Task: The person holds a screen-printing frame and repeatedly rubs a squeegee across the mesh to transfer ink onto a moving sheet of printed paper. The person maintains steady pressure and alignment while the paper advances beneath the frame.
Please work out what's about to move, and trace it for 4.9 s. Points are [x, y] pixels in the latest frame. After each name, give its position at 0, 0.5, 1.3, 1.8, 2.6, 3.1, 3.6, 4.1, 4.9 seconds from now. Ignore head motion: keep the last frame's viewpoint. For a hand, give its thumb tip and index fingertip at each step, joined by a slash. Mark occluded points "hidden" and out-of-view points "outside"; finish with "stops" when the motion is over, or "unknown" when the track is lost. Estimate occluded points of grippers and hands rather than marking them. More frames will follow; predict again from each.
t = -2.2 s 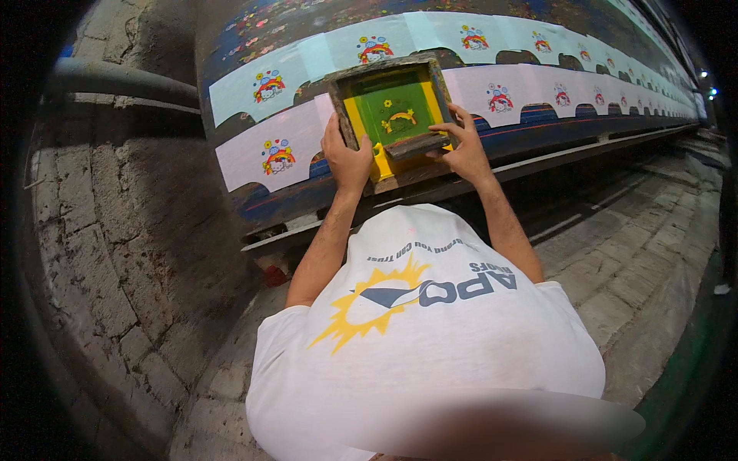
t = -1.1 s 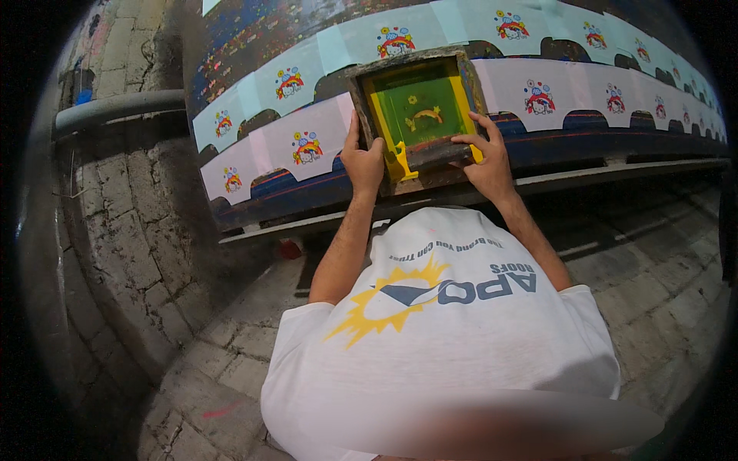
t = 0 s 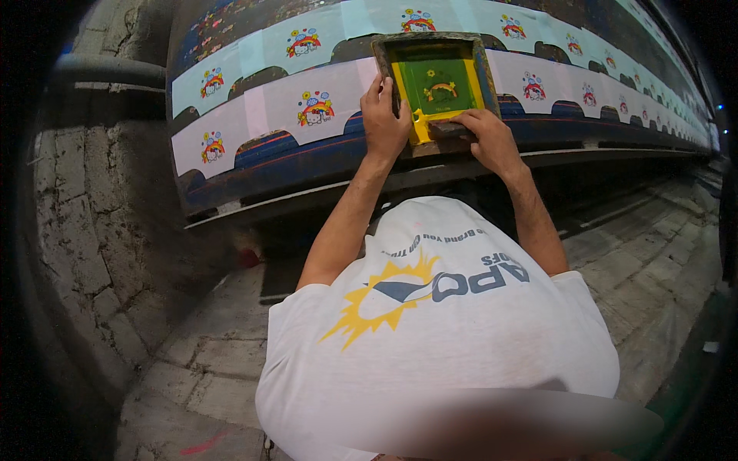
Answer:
wooden screen-printing frame with green mesh: [437, 91] [438, 91] [440, 88] [437, 88] [437, 92] [435, 89] [477, 81] [522, 88] [514, 86]
wooden-handled squeegee: [453, 127] [454, 124] [440, 50] [449, 102] [450, 118] [453, 118] [490, 119] [530, 120] [526, 110]
left hand: [403, 102]/[387, 78] [405, 97]/[392, 79] [402, 94]/[390, 77] [401, 94]/[389, 77] [401, 98]/[387, 78] [399, 103]/[377, 79] [436, 99]/[420, 70] [488, 101]/[473, 72] [487, 96]/[468, 70]
right hand: [474, 137]/[458, 118] [477, 133]/[459, 114] [455, 53]/[443, 38] [467, 107]/[450, 91] [467, 128]/[453, 109] [460, 129]/[464, 108] [494, 126]/[501, 109] [536, 129]/[540, 114] [538, 116]/[530, 99]

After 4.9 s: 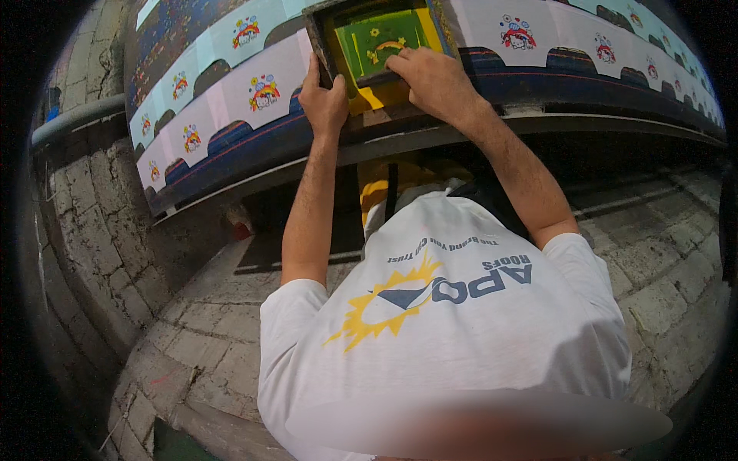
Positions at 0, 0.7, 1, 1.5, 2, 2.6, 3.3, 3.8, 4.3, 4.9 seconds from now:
wooden screen-printing frame with green mesh: [386, 50] [388, 52] [390, 46] [390, 47] [387, 48] [389, 49] [389, 52] [408, 37] [509, 37] [503, 40]
wooden-handled squeegee: [387, 78] [381, 52] [375, 13] [386, 46] [396, 80] [397, 79] [412, 81] [428, 73] [527, 71] [517, 74]
left hand: [338, 75]/[313, 53] [338, 77]/[315, 54] [339, 72]/[317, 50] [340, 74]/[316, 51] [343, 72]/[317, 51] [346, 77]/[321, 54] [355, 80]/[326, 56] [366, 70]/[338, 43] [464, 57]/[440, 24] [457, 60]/[430, 29]
right hand: [413, 81]/[394, 62] [399, 53]/[386, 42] [396, 13]/[386, 8] [404, 47]/[386, 35] [421, 87]/[396, 71] [424, 90]/[401, 70] [424, 91]/[424, 67] [446, 84]/[448, 60] [543, 84]/[542, 63] [533, 84]/[533, 65]

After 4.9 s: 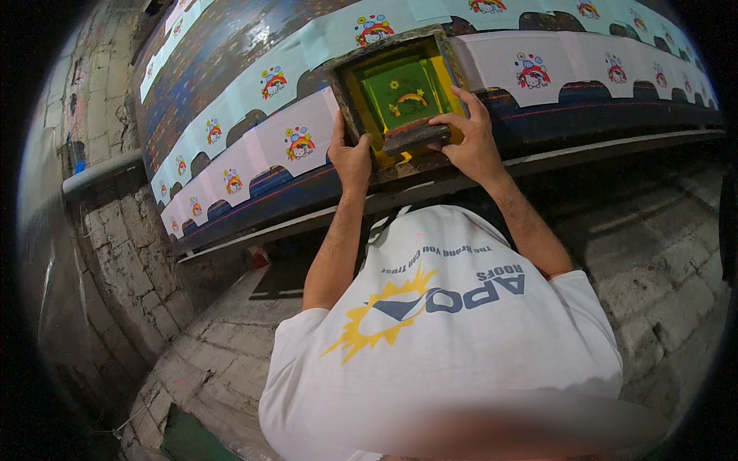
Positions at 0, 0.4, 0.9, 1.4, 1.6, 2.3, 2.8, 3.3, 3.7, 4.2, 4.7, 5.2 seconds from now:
wooden screen-printing frame with green mesh: [405, 103] [403, 101] [406, 100] [410, 98] [411, 99] [410, 100] [451, 80] [523, 74] stops
wooden-handled squeegee: [416, 138] [415, 134] [420, 142] [402, 76] [397, 62] [427, 128] [476, 116] [541, 109] [539, 106] [540, 119] [517, 55] [526, 74]
left hand: [365, 135]/[340, 110] [365, 134]/[339, 110] [366, 134]/[340, 107] [372, 131]/[345, 104] [374, 131]/[348, 103] [382, 131]/[353, 105] [413, 114]/[382, 83] [485, 98]/[462, 65] [479, 105]/[454, 72] [481, 103]/[456, 70] stops
right hand: [439, 142]/[433, 124] [428, 142]/[409, 132] [434, 150]/[414, 137] [411, 75]/[396, 65] [409, 63]/[392, 53] [449, 138]/[434, 112] [490, 127]/[488, 104] [553, 119]/[553, 98] [557, 118]/[548, 98] [550, 128]/[535, 112] [528, 55]/[511, 41] [539, 76]/[520, 63]

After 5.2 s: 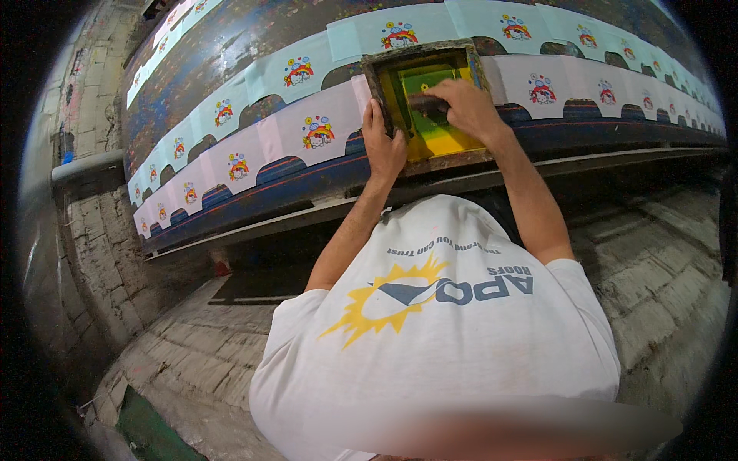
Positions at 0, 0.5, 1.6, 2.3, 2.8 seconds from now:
wooden screen-printing frame with green mesh: [430, 104] [434, 104] [527, 92] [533, 92] [524, 93]
wooden-handled squeegee: [435, 103] [448, 132] [540, 124] [544, 121] [546, 124]
left hand: [395, 130]/[372, 100] [397, 119]/[371, 94] [490, 102]/[471, 70] stops
right hand: [449, 104]/[430, 92] [476, 138]/[459, 116] [558, 134]/[555, 116] [559, 131]/[552, 115] [555, 133]/[546, 117]

